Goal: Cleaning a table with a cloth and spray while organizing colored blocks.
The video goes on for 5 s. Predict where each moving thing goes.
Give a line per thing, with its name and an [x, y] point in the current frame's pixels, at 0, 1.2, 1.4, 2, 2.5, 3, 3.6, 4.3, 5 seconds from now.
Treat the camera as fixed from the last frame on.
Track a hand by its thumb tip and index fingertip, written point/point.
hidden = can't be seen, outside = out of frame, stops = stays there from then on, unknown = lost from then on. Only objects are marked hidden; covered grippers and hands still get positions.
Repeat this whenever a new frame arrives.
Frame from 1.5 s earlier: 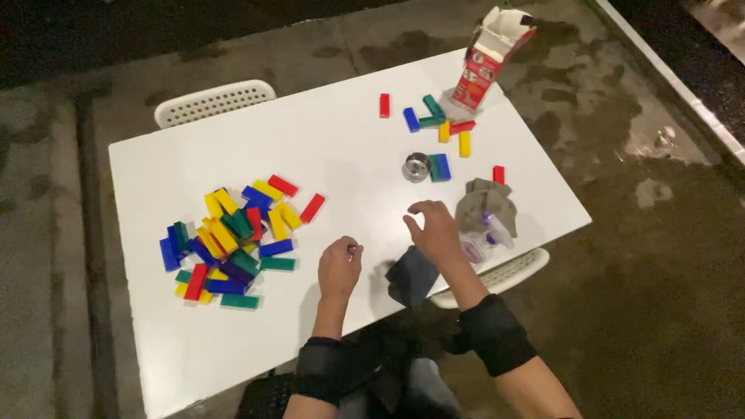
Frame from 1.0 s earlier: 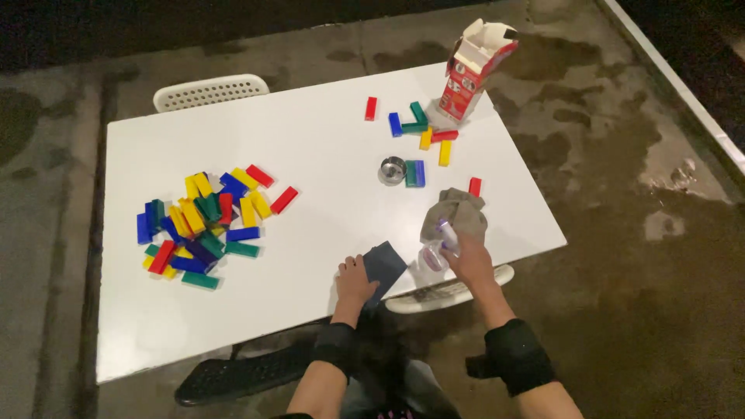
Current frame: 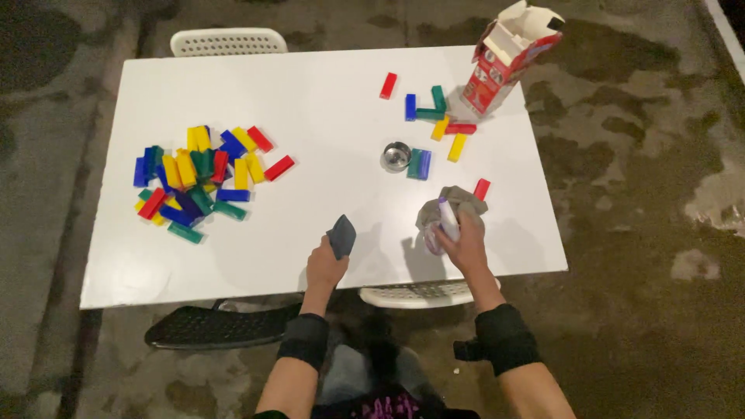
dark blue-gray cloth: [341, 237] [295, 226] [296, 230] [294, 230] [294, 217] [301, 222] [292, 187] [278, 104] [287, 144]
clear and purple spray bottle: [442, 227] [380, 222] [395, 220] [405, 201] [416, 177] [392, 175] stops
red block: [260, 139] [260, 139] [260, 139] [260, 139] [260, 139] [260, 139] [260, 139] [232, 107] [226, 105]
red block: [278, 168] [278, 168] [278, 168] [278, 168] [278, 168] [278, 168] [278, 168] [251, 119] [244, 113]
left hand: [347, 258]/[325, 237] [311, 246]/[283, 231] [311, 249]/[286, 232] [313, 246]/[288, 232] [311, 234]/[290, 220] [325, 245]/[317, 220] [316, 207]/[309, 185] [304, 126]/[293, 102] [316, 161]/[306, 140]
right hand: [435, 227]/[451, 213] [360, 218]/[372, 216] [381, 212]/[390, 208] [396, 202]/[410, 180] [408, 179]/[429, 158] [377, 214]/[383, 216] [335, 208]/[348, 183] [335, 202]/[349, 181] [337, 201]/[348, 179]

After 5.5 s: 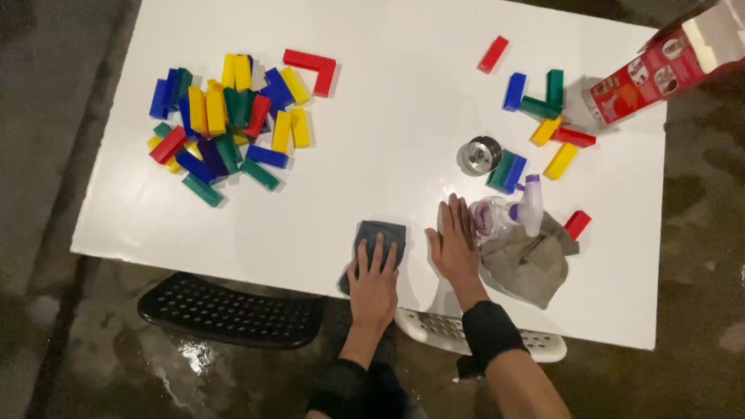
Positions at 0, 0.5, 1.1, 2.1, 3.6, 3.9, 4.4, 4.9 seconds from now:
dark blue-gray cloth: [377, 253] [383, 207] [413, 74] [406, 219] [404, 66] [392, 99] [367, 211] [352, 241]
left hand: [394, 267]/[392, 240] [402, 225]/[403, 199] [439, 85]/[432, 55] [414, 242]/[423, 218] [425, 79]/[420, 53] [411, 114]/[407, 88] [384, 232]/[381, 201] [372, 256]/[365, 228]
right hand: [428, 228]/[443, 200] [421, 238]/[439, 210] [428, 239]/[443, 216] [449, 226]/[452, 203] [434, 239]/[455, 215] [429, 237]/[450, 211] stops

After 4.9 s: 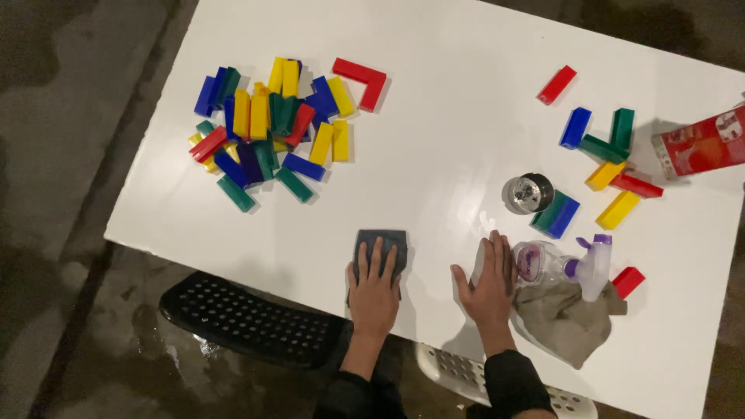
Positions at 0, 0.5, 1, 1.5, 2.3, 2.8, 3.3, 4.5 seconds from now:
dark blue-gray cloth: [380, 261] [394, 118] [406, 98] [448, 237] [474, 322] [528, 342] [598, 356] [573, 353]
clear and purple spray bottle: [560, 265] [560, 265] [560, 265] [560, 265] [575, 281] [641, 319] [691, 364] [666, 370]
left hand: [398, 279]/[393, 249] [411, 134]/[407, 105] [417, 122]/[418, 91] [439, 256]/[465, 233] [459, 309]/[461, 297] [523, 321]/[515, 310] [584, 349]/[585, 326] [526, 274]/[518, 264]
right hand: [455, 267]/[486, 239] [454, 266]/[486, 238] [464, 259]/[486, 237] [487, 265]/[492, 242] [554, 288]/[600, 268] [634, 320]/[642, 312] [692, 369]/[718, 362] [628, 322]/[627, 321]

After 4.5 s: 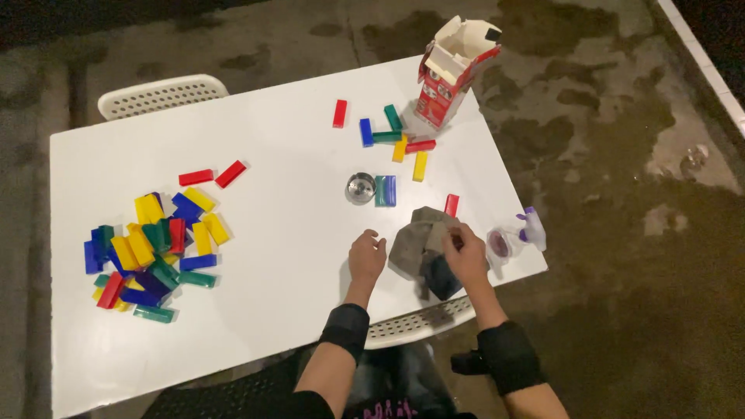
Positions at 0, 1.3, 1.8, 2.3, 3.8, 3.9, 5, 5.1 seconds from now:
green block: [381, 191] [369, 208] [235, 248] [167, 275] hidden hidden hidden hidden
blue block: [390, 191] [400, 192] [281, 232] [195, 262] [163, 243] stops
green block: [387, 136] [387, 136] [387, 136] [387, 136] [387, 136] [387, 136] [340, 168] [317, 185]
yellow block: [419, 165] [419, 165] [419, 165] [419, 165] [419, 165] [419, 165] [392, 175] [371, 183]
left hand: [384, 239]/[376, 235] [368, 222]/[365, 222] [236, 264]/[235, 263] [175, 290]/[173, 286] [338, 197]/[334, 190] [351, 181]/[346, 171] [340, 178]/[332, 171] [318, 195]/[310, 187]
right hand: [445, 232]/[448, 231] [403, 206]/[408, 208] [291, 244]/[295, 242] [210, 267]/[218, 266] [386, 193]/[391, 201] [398, 183]/[405, 186] [391, 187]/[397, 189] [372, 196]/[377, 195]

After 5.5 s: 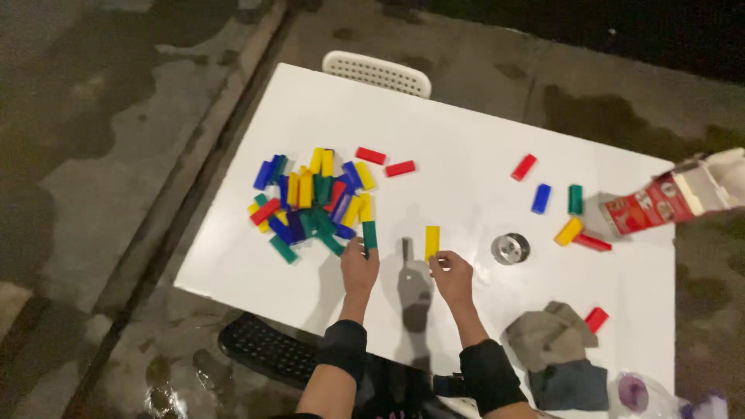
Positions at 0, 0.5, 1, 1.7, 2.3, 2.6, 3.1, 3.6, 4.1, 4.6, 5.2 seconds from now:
green block: [369, 236] [305, 226] hidden hidden hidden hidden hidden hidden hidden hidden hidden
yellow block: [432, 242] [338, 229] [332, 212] stops
red block: [524, 168] [524, 168] [524, 168] [524, 168] [527, 162] [515, 170] [456, 205] [343, 210] [323, 211] [315, 215] [315, 215]
blue block: [541, 198] [541, 198] [541, 198] [541, 198] [543, 194] [553, 200] [517, 218] [397, 224] [348, 193] [343, 187] [343, 187]
left hand: [372, 244]/[364, 237] [313, 240]/[303, 236] [327, 240]/[326, 247] [493, 224]/[487, 219] [522, 180]/[513, 172] [515, 186]/[506, 184] [453, 222]/[448, 220] [344, 228]/[340, 225] [329, 234]/[318, 219] [390, 232]/[384, 246] [547, 248]/[543, 242]
right hand: [432, 255]/[435, 253] [350, 241]/[354, 239] [365, 231]/[367, 229] [549, 247]/[548, 250] [540, 207]/[546, 213] [544, 212]/[548, 219] [511, 235]/[514, 240] [400, 241]/[403, 240] [355, 212]/[360, 203] [434, 233]/[432, 248] [583, 260]/[589, 256]

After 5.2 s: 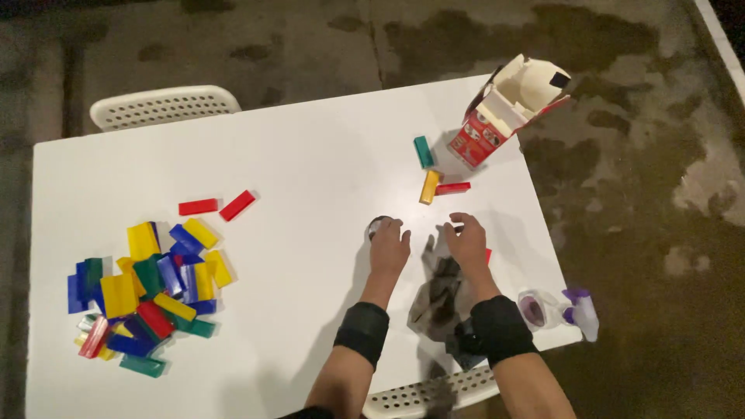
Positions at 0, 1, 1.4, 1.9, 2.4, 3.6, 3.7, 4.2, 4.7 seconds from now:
yellow block: [430, 186] [415, 211] [289, 272] [180, 357] stops
red block: [453, 187] [454, 206] [339, 260] [239, 314] [223, 317] stops
red block: [488, 256] [488, 256] [488, 256] [488, 256] [488, 256] [479, 259] [473, 251] [477, 249] [439, 251]
green block: [424, 151] [424, 151] [424, 151] [424, 151] [424, 151] [424, 151] [424, 151] [420, 166] [395, 206]
left hand: [407, 231]/[401, 226] [418, 231]/[417, 225] [305, 286]/[302, 283] [206, 355]/[199, 354] [215, 349]/[214, 349] [424, 204]/[415, 198] [424, 191]/[415, 186] [420, 179]/[412, 181] [403, 218]/[397, 220]
right hand: [446, 223]/[451, 215] [452, 211]/[459, 211] [345, 263]/[351, 259] [252, 319]/[257, 316] [254, 322]/[260, 323] [472, 260]/[484, 259] [470, 257]/[481, 255] [475, 250]/[481, 249] [441, 247]/[446, 243]

